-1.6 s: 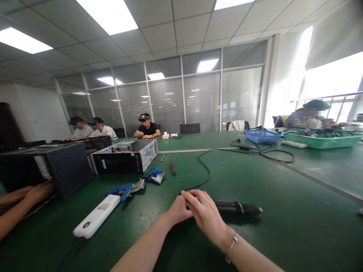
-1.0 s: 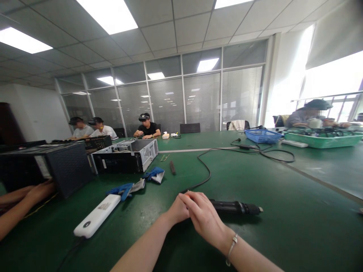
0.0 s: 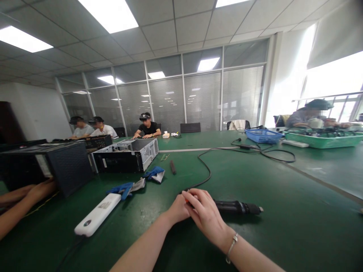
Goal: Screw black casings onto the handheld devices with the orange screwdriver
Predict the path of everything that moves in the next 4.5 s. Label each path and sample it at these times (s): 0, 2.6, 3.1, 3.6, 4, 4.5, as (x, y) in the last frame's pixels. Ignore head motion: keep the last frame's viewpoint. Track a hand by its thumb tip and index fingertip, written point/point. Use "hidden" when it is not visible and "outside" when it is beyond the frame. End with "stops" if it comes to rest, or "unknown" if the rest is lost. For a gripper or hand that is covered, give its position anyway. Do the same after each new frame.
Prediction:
orange-handled screwdriver: hidden hidden (187, 200) (183, 207) (196, 252) (207, 246)
corded black electric screwdriver: (230, 208) (230, 208) (227, 208) (224, 208) (222, 208) (216, 208)
black plastic casing: (222, 204) (222, 204) (219, 205) (217, 205) (214, 205) (211, 204)
right hand: (192, 205)/(182, 193) (192, 207)/(181, 194) (195, 206)/(185, 194) (193, 218)/(183, 203) (200, 259)/(191, 247) (224, 210)/(219, 201)

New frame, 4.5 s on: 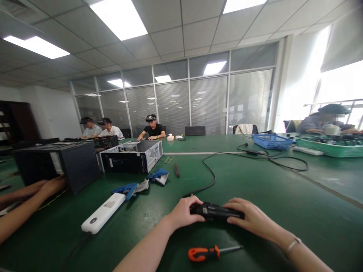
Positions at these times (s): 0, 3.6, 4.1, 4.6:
corded black electric screwdriver: (221, 214) (328, 199) stops
black plastic casing: (216, 210) hidden (286, 198) (249, 198)
left hand: (205, 223)/(203, 207) (194, 210)/(196, 206) stops

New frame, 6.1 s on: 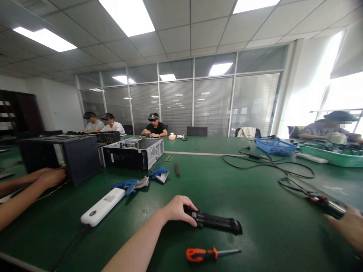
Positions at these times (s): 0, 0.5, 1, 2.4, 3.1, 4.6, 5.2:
corded black electric screwdriver: (330, 206) (330, 206) (293, 198) (218, 203) (215, 204) stops
black plastic casing: (214, 221) (215, 222) (215, 222) (215, 223) (213, 224) (208, 201) (207, 200)
left hand: (198, 229)/(199, 214) (198, 230)/(198, 214) (197, 230)/(198, 215) (198, 231)/(198, 214) (194, 233)/(192, 218) (194, 207)/(195, 194) (190, 204)/(193, 195)

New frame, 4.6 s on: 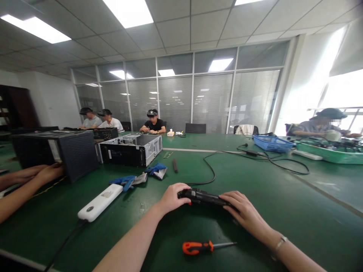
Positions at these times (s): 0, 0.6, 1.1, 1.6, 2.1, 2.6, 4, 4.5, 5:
orange-handled screwdriver: (205, 247) (205, 247) (205, 247) (205, 247) (205, 247) (205, 247) (218, 181) (206, 196) (201, 197)
corded black electric screwdriver: (211, 201) (210, 201) (210, 201) (209, 201) (208, 200) (208, 199) (210, 204) (230, 205) (224, 204)
black plastic casing: (204, 196) (203, 196) (203, 196) (203, 196) (202, 196) (204, 196) (203, 198) (194, 199) (191, 198)
right hand: (226, 207)/(219, 198) (224, 208)/(217, 198) (223, 206)/(216, 198) (222, 206)/(215, 197) (222, 205)/(215, 196) (223, 206)/(217, 192) (211, 184)/(221, 168) (205, 200)/(205, 182) (205, 203)/(198, 187)

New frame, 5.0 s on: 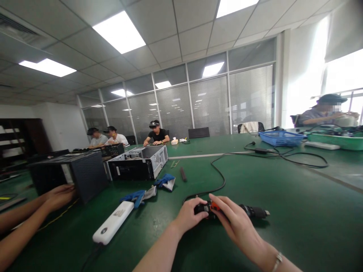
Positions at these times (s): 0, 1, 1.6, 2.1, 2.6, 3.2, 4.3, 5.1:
orange-handled screwdriver: (214, 206) (216, 208) (218, 203) (218, 205) (218, 206) (219, 203) (226, 200) (206, 186)
corded black electric screwdriver: (241, 212) (242, 211) (244, 212) (246, 212) (247, 212) (246, 212) (225, 214) (239, 211)
black plastic casing: (205, 208) (206, 208) (208, 209) (208, 209) (208, 208) (209, 208) (215, 210) (212, 210)
left hand: (208, 216)/(208, 206) (209, 216)/(208, 205) (208, 216)/(209, 205) (209, 216)/(209, 204) (209, 215)/(209, 205) (209, 217)/(209, 205) (210, 221)/(208, 208) (208, 204)/(208, 207)
right hand: (219, 212)/(209, 196) (219, 215)/(211, 198) (222, 211)/(214, 194) (220, 213)/(216, 195) (220, 212)/(214, 197) (221, 212)/(217, 193) (228, 207)/(230, 191) (210, 188)/(203, 172)

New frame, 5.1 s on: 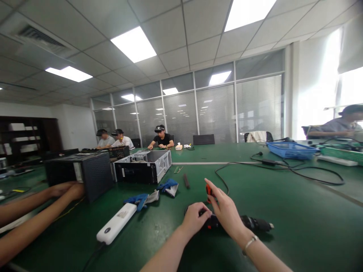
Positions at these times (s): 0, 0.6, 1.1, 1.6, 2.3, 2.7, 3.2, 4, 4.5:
left hand: (211, 213)/(210, 215) (209, 209)/(213, 211) (209, 210)/(213, 213) (209, 211)/(213, 213) (209, 210)/(212, 212) (209, 210)/(212, 212) (209, 210)/(213, 213) (208, 224)/(207, 214) (219, 229)/(215, 220)
right hand: (212, 195)/(207, 179) (214, 200)/(211, 181) (214, 201)/(212, 184) (215, 201)/(212, 184) (214, 200)/(210, 185) (214, 200)/(210, 184) (214, 200)/(209, 184) (215, 200)/(211, 183) (215, 200)/(216, 183)

